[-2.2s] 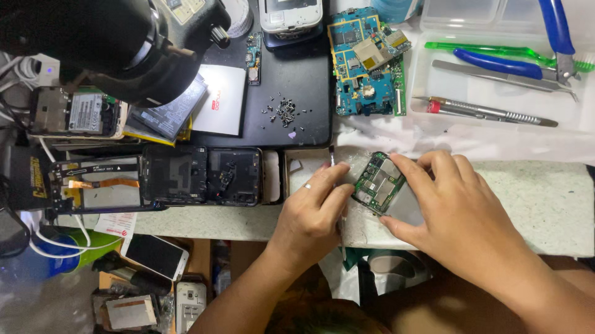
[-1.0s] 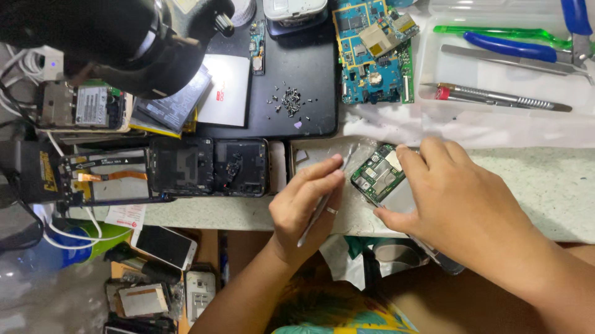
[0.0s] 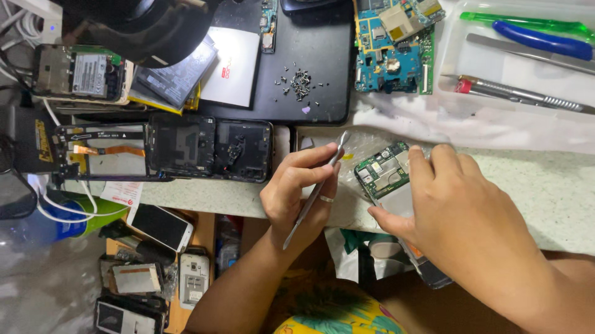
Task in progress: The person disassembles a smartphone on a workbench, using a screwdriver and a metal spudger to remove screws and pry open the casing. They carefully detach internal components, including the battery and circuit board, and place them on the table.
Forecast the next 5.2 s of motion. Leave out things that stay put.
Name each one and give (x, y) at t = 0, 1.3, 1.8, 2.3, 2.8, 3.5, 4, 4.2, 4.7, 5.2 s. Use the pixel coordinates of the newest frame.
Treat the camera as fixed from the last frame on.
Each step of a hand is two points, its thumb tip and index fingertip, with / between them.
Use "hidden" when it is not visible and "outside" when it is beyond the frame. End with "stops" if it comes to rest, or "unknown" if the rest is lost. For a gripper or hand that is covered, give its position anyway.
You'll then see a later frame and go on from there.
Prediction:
opened smartphone with green circuit board: (405, 202) (425, 202) (424, 210) (422, 206) (422, 199) (416, 195) (415, 196) (412, 198) (409, 199) (416, 200)
metal spudger: (315, 191) (537, 62) stops
precision screwdriver with red cap: (499, 94) (499, 94) (499, 94) (522, 90) (447, 127) (335, 182) (341, 186) hidden hidden hidden
silver utility knife: (522, 95) (571, 95) (568, 73) (564, 46) stops
left hand: (338, 168)/(326, 169) (535, 56)/(523, 58) (570, 4)/(562, 8) (551, 55)/(539, 57) (362, 138)/(373, 131) (332, 209)/(358, 191) (350, 222)/(370, 199) (380, 239)/(376, 229) (385, 200)/(390, 182) (377, 196)/(394, 173)
right hand: (378, 209)/(423, 159) (398, 227)/(419, 149) (399, 229)/(418, 153) (398, 227)/(418, 151) (395, 218)/(415, 142) (392, 214)/(391, 146) (390, 215)/(389, 148) (398, 211)/(388, 147) (390, 214)/(398, 153) (391, 216)/(398, 152)

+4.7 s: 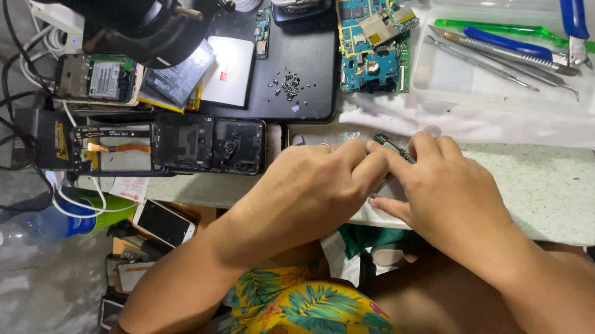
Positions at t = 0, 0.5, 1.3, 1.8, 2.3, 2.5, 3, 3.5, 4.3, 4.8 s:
opened smartphone with green circuit board: (389, 186) (394, 186) (397, 188) (404, 194) (397, 196) (397, 196) (397, 196) (403, 184) stops
precision screwdriver with red cap: hidden hidden hidden hidden (317, 185) (297, 185) (299, 189) (310, 189) (317, 189) (315, 190)
left hand: (364, 184)/(369, 168) (357, 181)/(372, 159) (351, 190)/(368, 167) (350, 180)/(351, 170) (316, 189)/(319, 181) (298, 195)/(290, 187) (307, 195)/(296, 190) (314, 196)/(307, 192) stops
right hand: (377, 207)/(383, 150) (378, 208)/(383, 149) (376, 209)/(377, 143) (381, 194)/(381, 139) (355, 179)/(350, 171) (361, 169)/(354, 162) (338, 76)/(336, 61) (390, 188)/(396, 130) (388, 196)/(401, 130) (389, 190)/(394, 138)

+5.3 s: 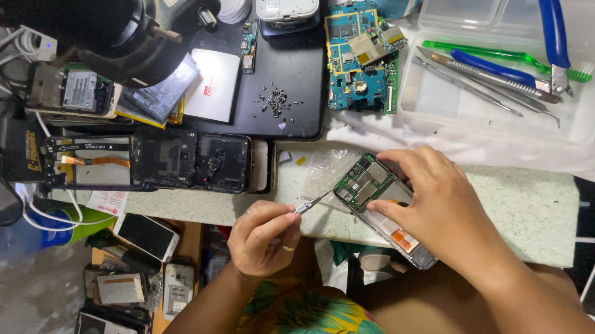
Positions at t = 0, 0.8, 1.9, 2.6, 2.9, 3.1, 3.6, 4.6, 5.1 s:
opened smartphone with green circuit board: (390, 210) (382, 216) (393, 227) (400, 228) (398, 231) (398, 226) (383, 223) (379, 222) (378, 222)
metal spudger: (469, 87) (469, 87) (469, 87) (469, 87) (406, 141) (371, 171) (299, 232) (349, 237) (347, 235)
precision screwdriver with red cap: (299, 211) (309, 210) (433, 108) (443, 106) stops
left hand: (297, 216)/(289, 213) (306, 221)/(303, 215) (390, 128)/(409, 109) (523, 68)/(515, 68) (535, 70)/(544, 52) (556, 71)/(581, 17) (312, 227)/(319, 218) (353, 257)/(351, 244) (353, 251)/(349, 244)
right hand: (373, 208)/(381, 158) (371, 208)/(369, 155) (374, 209)/(359, 173) (370, 210)/(363, 183) (369, 210)/(357, 181) (369, 206)/(357, 174) stops

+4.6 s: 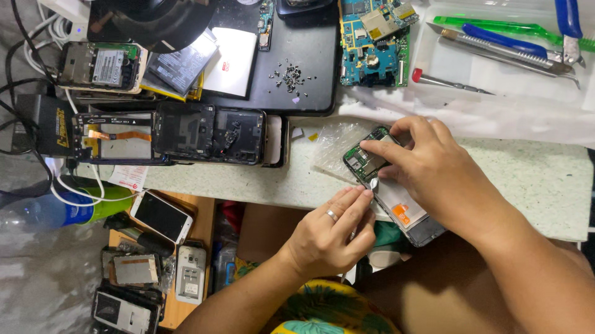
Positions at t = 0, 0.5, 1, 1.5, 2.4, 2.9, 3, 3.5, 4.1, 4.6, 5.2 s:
opened smartphone with green circuit board: (394, 188) (394, 188) (393, 187) (390, 188) (381, 197) (377, 203) (379, 208) (381, 205) stops
metal spudger: (363, 212) (361, 209) (363, 205) (360, 207) (321, 217) (334, 217) (368, 195) (564, 73) (564, 73) hidden hidden
precision screwdriver with red cap: (450, 83) (450, 83) (450, 83) (450, 83) (450, 83) (450, 83) (450, 83) (480, 69) (532, 44) (339, 164) hidden
left hand: (367, 230)/(365, 217) (366, 225)/(362, 218) (373, 214)/(360, 221) (369, 213)/(357, 221) (341, 198)/(334, 196) (357, 170)/(354, 161) (406, 135)/(403, 120) (535, 49)/(530, 49) (482, 61)/(503, 34) (344, 166)/(347, 147) (347, 167)/(357, 151)
right hand: (386, 174)/(368, 144) (386, 176)/(368, 146) (387, 173)/(368, 143) (382, 174)/(367, 143) (374, 178)/(380, 145) (375, 181)/(389, 148) (377, 179)/(392, 147) (379, 181)/(387, 146) (378, 180)/(388, 147) (368, 176)/(372, 148) (364, 176)/(368, 149)

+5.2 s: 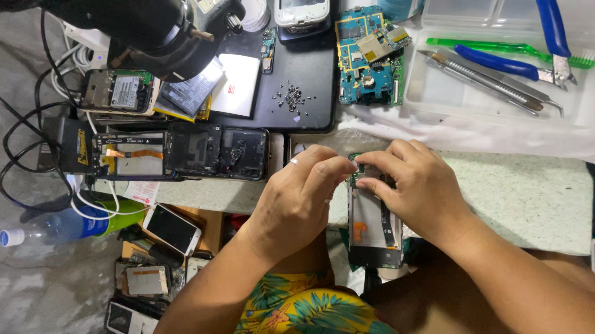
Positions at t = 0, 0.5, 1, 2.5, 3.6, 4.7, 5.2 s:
opened smartphone with green circuit board: (375, 212) (375, 213) (375, 219) (372, 222) (370, 222) (372, 227) (374, 218)
left hand: (339, 175)/(345, 160) (344, 169)/(350, 156) (355, 182)/(353, 175) (353, 182)/(362, 161) (345, 184)/(340, 176) (339, 198)/(334, 198) (339, 197)/(331, 201)
right hand: (359, 185)/(363, 161) (360, 185)/(364, 161) (367, 188)/(375, 171) (362, 192)/(371, 172) (359, 180)/(363, 169) (352, 180)/(363, 176) (387, 114)/(399, 113)

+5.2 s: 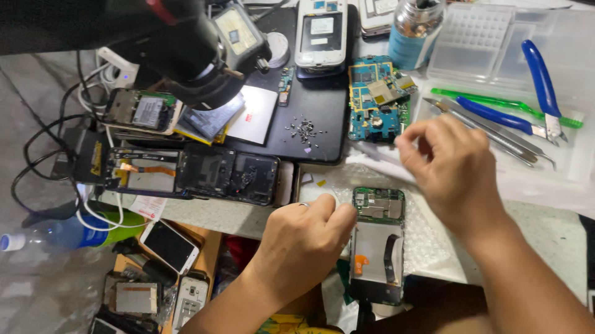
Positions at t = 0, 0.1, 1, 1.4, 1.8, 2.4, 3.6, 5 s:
precision screwdriver with red cap: hidden hidden (322, 218) (327, 219) (341, 235) (435, 155) (449, 139) (449, 139)
silver utility knife: (485, 133) (485, 133) (485, 133) (485, 133) (485, 133) (485, 133) (529, 109) (334, 261)
left hand: (344, 222)/(337, 225) (345, 222)/(338, 226) (327, 216)/(317, 219) (326, 230)/(324, 228) (336, 258)/(341, 244) (415, 171)/(420, 164) (490, 96)/(497, 86) (338, 268)/(338, 261)
right hand: (392, 148)/(403, 148) (384, 132)/(394, 132) (373, 225)/(376, 201) (372, 218)/(370, 188) (372, 220)/(372, 183) (376, 216)/(382, 201) (375, 219)/(368, 191) (376, 219)/(372, 179)

